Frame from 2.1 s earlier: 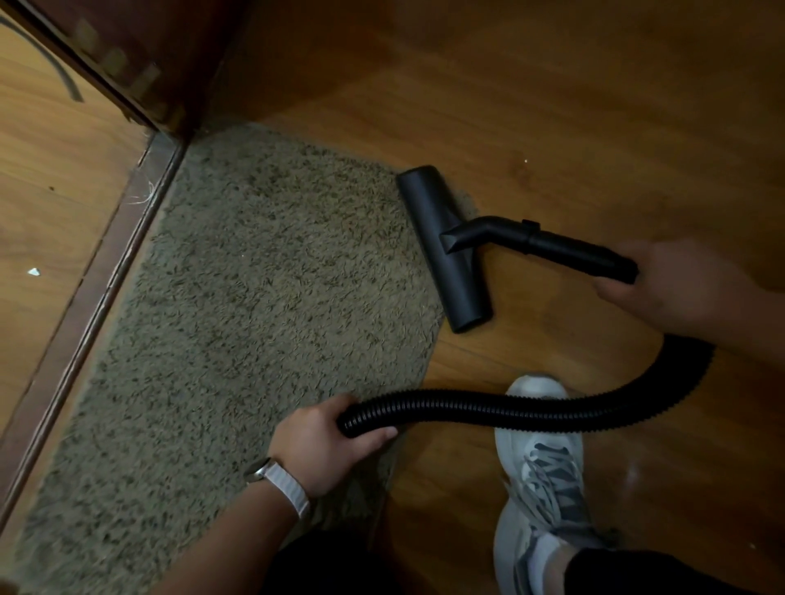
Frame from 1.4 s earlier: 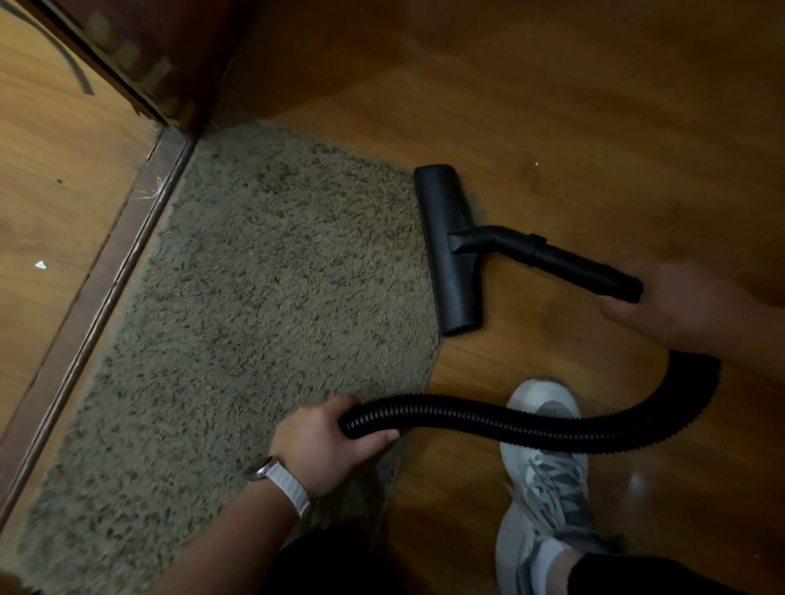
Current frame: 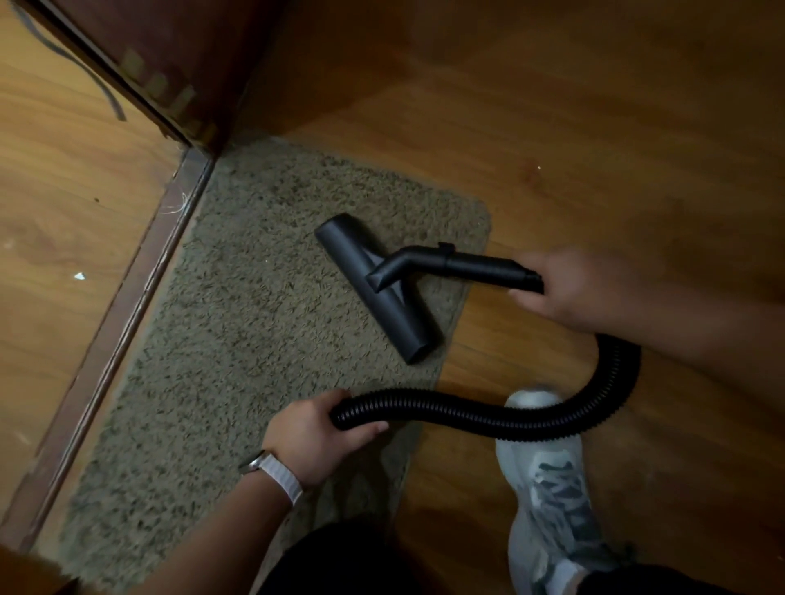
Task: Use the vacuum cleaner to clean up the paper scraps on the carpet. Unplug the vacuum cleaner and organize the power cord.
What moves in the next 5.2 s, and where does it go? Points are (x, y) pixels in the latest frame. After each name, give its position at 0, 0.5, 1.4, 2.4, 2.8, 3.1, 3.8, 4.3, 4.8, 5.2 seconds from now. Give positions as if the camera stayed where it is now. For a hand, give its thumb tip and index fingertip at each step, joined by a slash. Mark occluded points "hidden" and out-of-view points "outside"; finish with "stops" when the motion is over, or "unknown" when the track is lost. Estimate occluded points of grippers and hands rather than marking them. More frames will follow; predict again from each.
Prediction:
black vacuum hose with floor nozzle: (540, 424) (433, 343) (344, 458) outside stops
left hand: (386, 427)/(352, 400) (301, 396)/(272, 395) (228, 567)/(185, 574) outside outside outside outside outside unknown
right hand: (509, 290)/(505, 267) (381, 220)/(381, 204) (254, 391)/(250, 368) outside outside outside outside outside unknown

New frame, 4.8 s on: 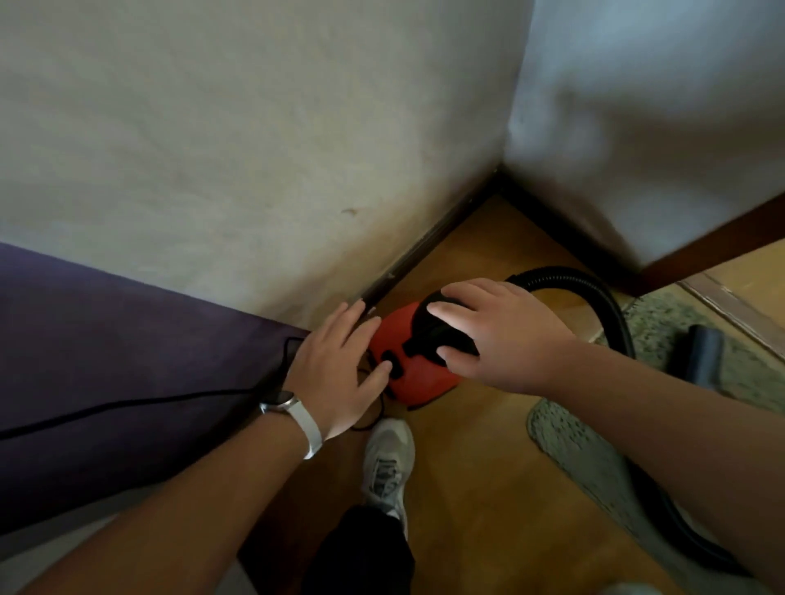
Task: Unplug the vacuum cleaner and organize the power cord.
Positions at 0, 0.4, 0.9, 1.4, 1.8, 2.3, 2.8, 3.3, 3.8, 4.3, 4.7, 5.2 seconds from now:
black power cord with plug: (135, 402) (135, 402) (135, 402) outside outside (80, 386) (96, 439) (297, 380) (350, 344) (376, 302) (332, 276) (433, 327)
left hand: (386, 360)/(375, 316) (327, 408)/(305, 349) outside outside outside outside outside (131, 393)/(163, 390) (297, 303)/(322, 361) (382, 279)/(374, 304) (298, 287)/(312, 271) (443, 310)/(445, 309)
right hand: (443, 349)/(437, 311) (428, 389)/(419, 327) outside/(42, 400) outside outside outside/(5, 582) (277, 397)/(300, 407) (261, 374)/(300, 343) (364, 345)/(372, 353) (492, 299)/(542, 330) (506, 308)/(510, 337) (469, 293)/(448, 302)

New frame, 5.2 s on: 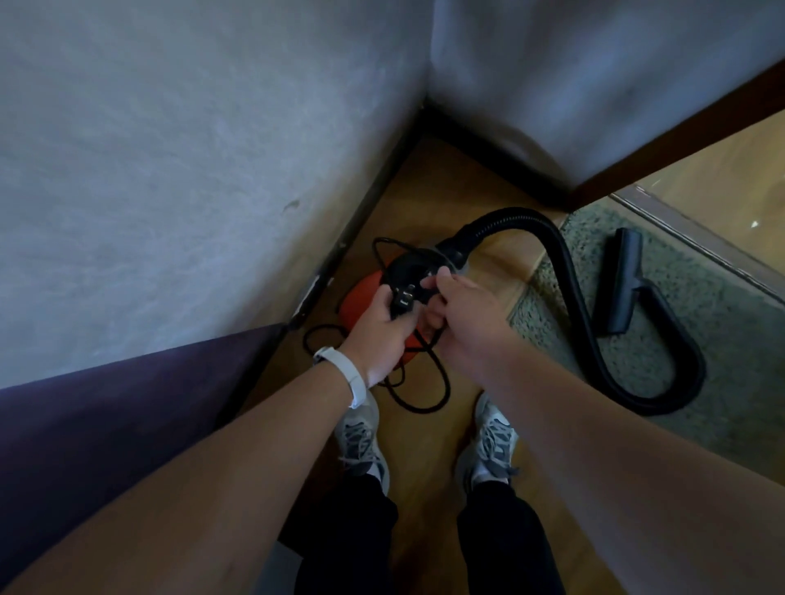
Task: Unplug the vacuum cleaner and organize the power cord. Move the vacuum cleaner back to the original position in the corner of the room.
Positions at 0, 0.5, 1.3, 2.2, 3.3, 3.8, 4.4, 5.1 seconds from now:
red canister vacuum cleaner: (390, 294) (390, 294) (410, 291) (420, 293) (576, 327) hidden hidden hidden
black vacuum hose with floor nozzle: (583, 331) (583, 331) (575, 318) (519, 319) outside hidden hidden hidden
black power cord with plug: (404, 298) (407, 289) (437, 247) (441, 252) (701, 82) hidden hidden hidden
left hand: (421, 299)/(423, 297) (412, 310)/(413, 298) (438, 278)/(430, 268) (443, 275)/(428, 267) outside/(594, 208) unknown
right hand: (440, 273)/(423, 289) (439, 282)/(429, 294) (497, 241)/(496, 207) (503, 335)/(511, 332) outside unknown

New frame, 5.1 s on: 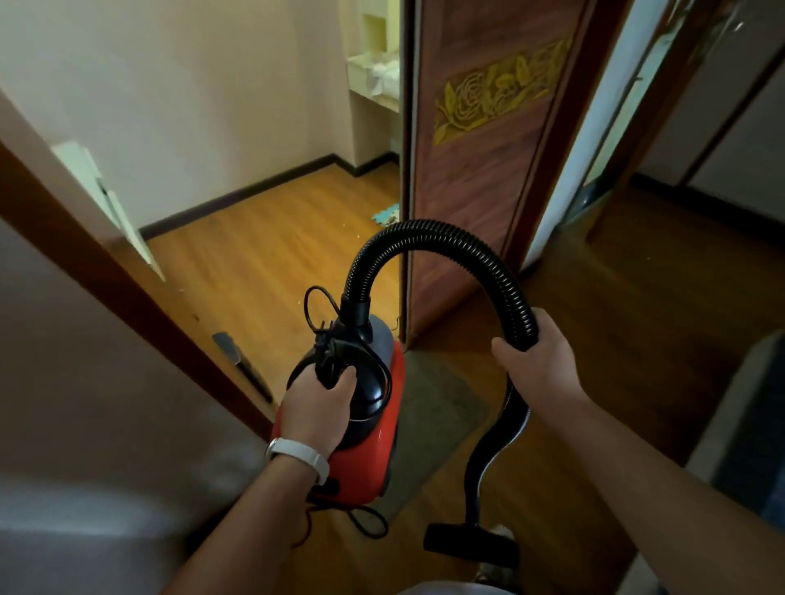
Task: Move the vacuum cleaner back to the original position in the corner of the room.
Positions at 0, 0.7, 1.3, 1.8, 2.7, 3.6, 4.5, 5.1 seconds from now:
red canister vacuum cleaner: (343, 411) (613, 293) (651, 211) (709, 173) outside outside outside outside
black vacuum hose with floor nozzle: (516, 319) (776, 252) outside outside outside outside outside outside
black power cord with plug: (325, 337) (593, 229) (648, 170) (724, 135) outside outside outside outside
left hand: (347, 367)/(337, 397) (602, 255)/(596, 273) (662, 185)/(653, 190) (731, 150)/(717, 156) outside outside outside outside
right hand: (493, 338)/(505, 327) (744, 266)/(762, 262) outside outside outside outside outside outside

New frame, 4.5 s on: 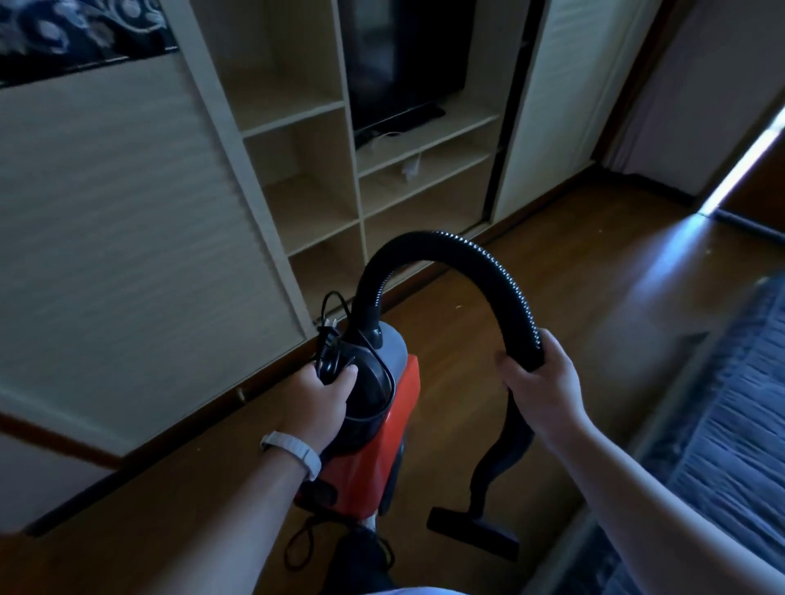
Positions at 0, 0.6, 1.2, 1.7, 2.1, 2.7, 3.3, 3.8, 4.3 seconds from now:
red canister vacuum cleaner: (362, 415) (353, 255) (430, 207) (481, 171) (510, 124) (576, 102) (653, 88) (707, 78) (759, 77)
black vacuum hose with floor nozzle: (521, 341) (497, 226) (549, 170) (590, 139) (608, 94) (668, 80) (753, 71) outside outside
black power cord with plug: (329, 337) (360, 208) (431, 169) (485, 138) (520, 98) (585, 75) (663, 62) (724, 57) (776, 58)
left hand: (352, 366)/(346, 384) (369, 232)/(365, 240) (437, 186)/(433, 191) (487, 153)/(482, 160) (520, 114)/(515, 115) (585, 87)/(580, 91) (661, 75)/(651, 80) (720, 70)/(712, 71) (773, 68)/(761, 72)
right hand: (501, 358)/(513, 355) (483, 238)/(487, 230) (535, 180)/(540, 171) (577, 147)/(583, 139) (595, 103)/(601, 94) (653, 87)/(661, 79) (736, 77)/(745, 72) outside outside

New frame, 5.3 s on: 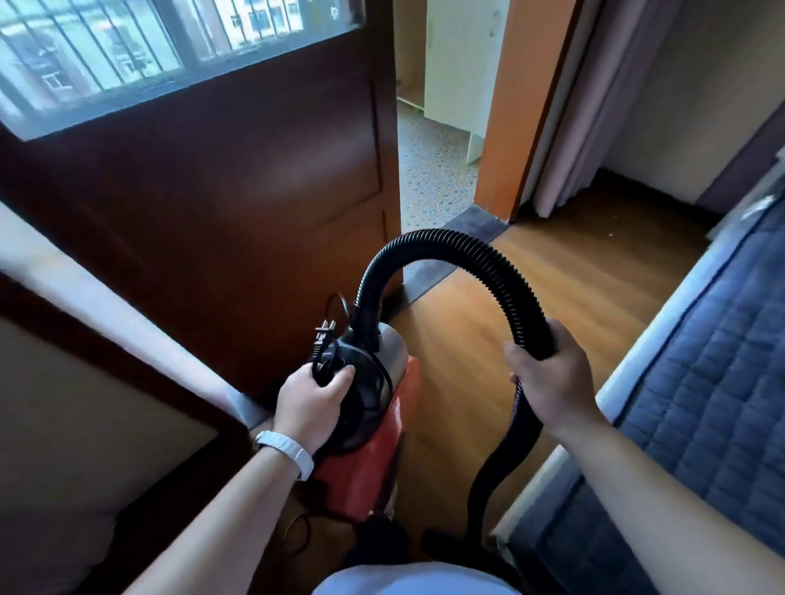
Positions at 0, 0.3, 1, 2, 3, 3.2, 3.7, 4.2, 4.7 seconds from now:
red canister vacuum cleaner: (358, 415) (370, 300) (497, 191) (584, 99) (691, 62) (708, 61) (722, 67) (717, 83) (715, 126)
black vacuum hose with floor nozzle: (530, 331) (523, 241) (631, 149) (709, 64) outside outside outside outside outside
black power cord with plug: (324, 336) (360, 240) (490, 149) (597, 71) (696, 35) (714, 34) (731, 46) (729, 70) (712, 115)
left hand: (348, 362)/(343, 381) (375, 270)/(371, 274) (499, 169)/(491, 178) (597, 86)/(592, 87) (697, 48)/(691, 49) (715, 47)/(706, 48) (735, 55)/(722, 60) (731, 77)/(723, 81) (717, 122)/(714, 122)
right hand: (507, 348)/(524, 352) (502, 253)/(513, 256) (610, 157)/(620, 156) (691, 72)/(697, 71) (778, 50)/outside outside outside outside (778, 115)/outside

